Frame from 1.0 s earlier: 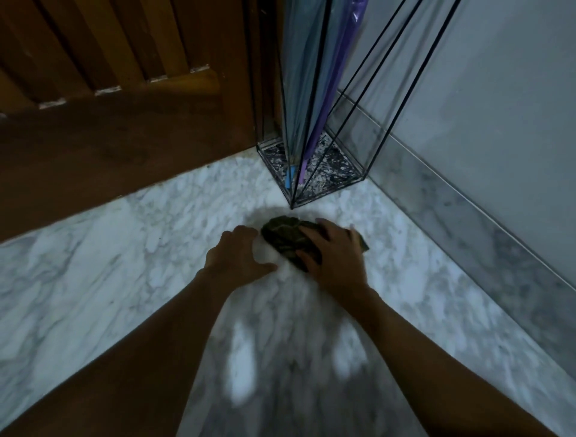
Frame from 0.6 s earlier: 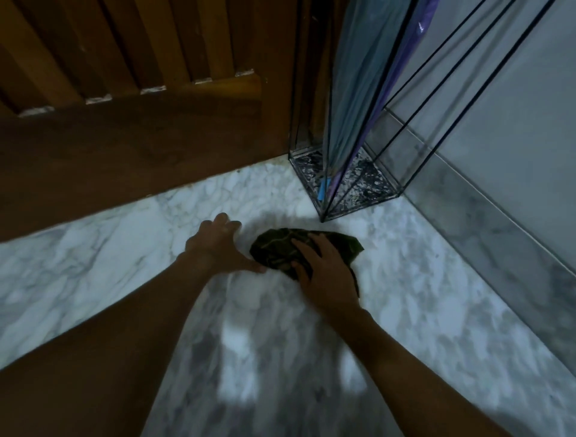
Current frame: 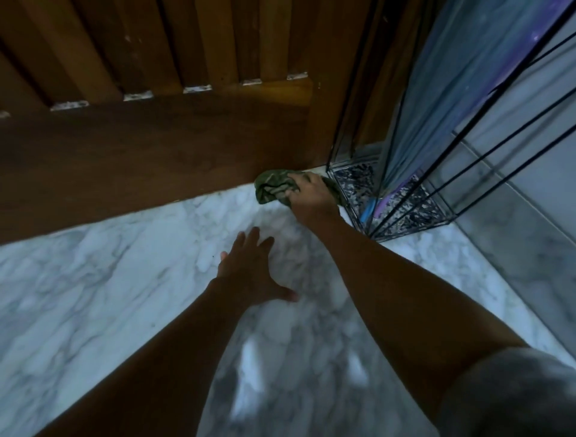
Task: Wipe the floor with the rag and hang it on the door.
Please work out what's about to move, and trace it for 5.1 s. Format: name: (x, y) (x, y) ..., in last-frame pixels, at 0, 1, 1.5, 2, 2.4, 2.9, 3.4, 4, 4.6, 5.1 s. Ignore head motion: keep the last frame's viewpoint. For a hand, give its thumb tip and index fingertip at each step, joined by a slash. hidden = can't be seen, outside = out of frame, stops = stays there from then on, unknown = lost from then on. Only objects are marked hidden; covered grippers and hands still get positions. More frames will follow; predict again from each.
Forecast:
green plaid rag: (290, 187) (328, 264) (450, 251) (315, 280) (346, 26) hidden hidden hidden hidden hidden
left hand: (300, 297)/(272, 232) (301, 298)/(273, 235) (331, 308)/(302, 248) (303, 287)/(296, 275) outside unknown
right hand: (292, 190)/(294, 178) (328, 277)/(326, 255) (447, 257)/(448, 242) (320, 281)/(318, 272) outside/(309, 17) unknown

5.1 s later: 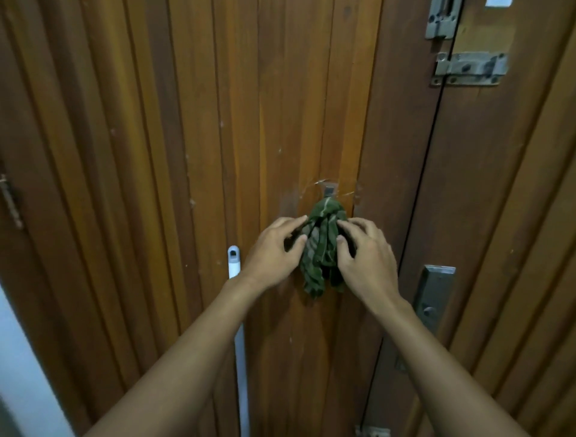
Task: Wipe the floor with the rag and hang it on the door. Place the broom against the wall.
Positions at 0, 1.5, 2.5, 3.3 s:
grey-handled broom with orange head: (241, 374) (291, 403) outside hidden
left hand: (306, 232)/(307, 213) (302, 345)/(306, 337) unknown
right hand: (340, 234)/(340, 219) (287, 394)/(287, 376) unknown

